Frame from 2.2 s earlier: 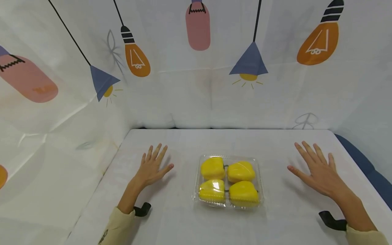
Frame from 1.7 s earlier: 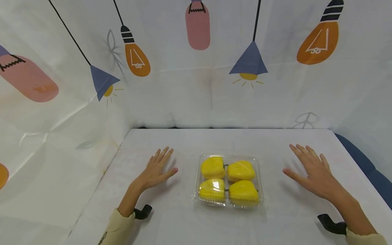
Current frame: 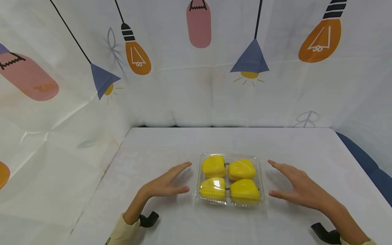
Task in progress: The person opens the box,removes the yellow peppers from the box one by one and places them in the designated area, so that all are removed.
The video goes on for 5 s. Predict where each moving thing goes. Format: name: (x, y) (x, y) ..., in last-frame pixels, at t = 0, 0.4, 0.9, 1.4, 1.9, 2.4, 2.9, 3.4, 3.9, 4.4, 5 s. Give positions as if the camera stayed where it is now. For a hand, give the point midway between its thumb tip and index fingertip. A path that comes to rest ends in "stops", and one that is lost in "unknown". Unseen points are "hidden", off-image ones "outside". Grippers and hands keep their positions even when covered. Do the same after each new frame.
left hand: (190, 178) (191, 181) (192, 186) (193, 187) (195, 187) (196, 189) (195, 189) (196, 189) (195, 189) (196, 191) (196, 194)
right hand: (271, 179) (269, 183) (266, 187) stops

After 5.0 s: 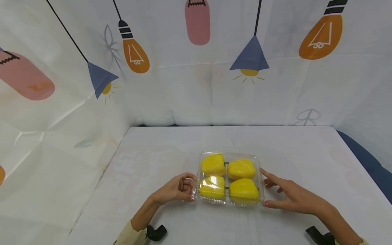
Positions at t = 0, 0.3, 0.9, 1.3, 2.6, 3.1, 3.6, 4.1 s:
right hand: (264, 187) (263, 187) (264, 188) (267, 195) (268, 214) (268, 211) (272, 201) (278, 179)

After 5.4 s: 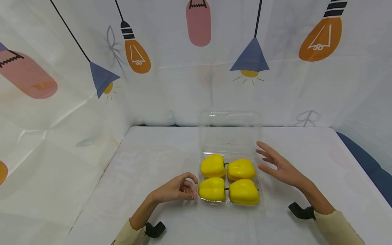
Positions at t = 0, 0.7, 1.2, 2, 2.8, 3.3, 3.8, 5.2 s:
right hand: (260, 156) (257, 155) (257, 155) (257, 157) (257, 167) (254, 179) (252, 189) (246, 193)

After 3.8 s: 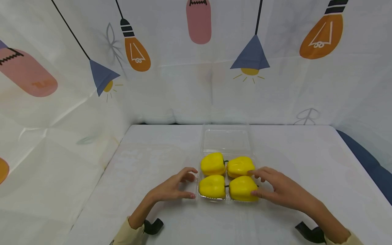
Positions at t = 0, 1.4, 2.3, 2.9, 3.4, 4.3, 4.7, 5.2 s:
yellow bell pepper: (244, 189) (244, 188) (244, 188) (243, 187) (244, 187) (245, 186) (247, 185) (259, 180)
right hand: (252, 187) (246, 191) (247, 190) (247, 189) (248, 188) (249, 185) (253, 185) (264, 180)

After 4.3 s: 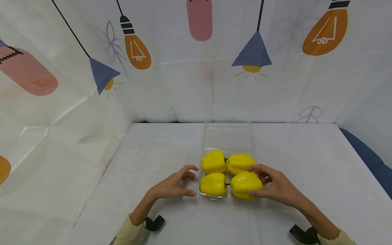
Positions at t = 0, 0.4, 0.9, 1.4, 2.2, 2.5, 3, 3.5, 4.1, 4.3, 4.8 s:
yellow bell pepper: (246, 185) (249, 184) (260, 179) (270, 172) (280, 162) (280, 161) (278, 161) stops
right hand: (251, 184) (255, 184) (266, 179) (277, 171) (286, 162) (286, 160) (284, 160) (282, 159) (286, 159) (286, 159) (290, 158)

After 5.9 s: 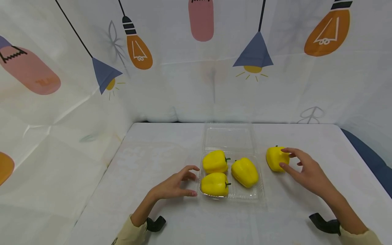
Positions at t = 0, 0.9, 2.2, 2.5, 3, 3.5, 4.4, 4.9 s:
yellow bell pepper: (245, 172) (245, 172) (245, 172) (245, 173) (245, 175) (246, 175) (252, 170) (262, 165)
right hand: (284, 160) (263, 170) (249, 174) (247, 175) (246, 177) (246, 178) (255, 173) (266, 168)

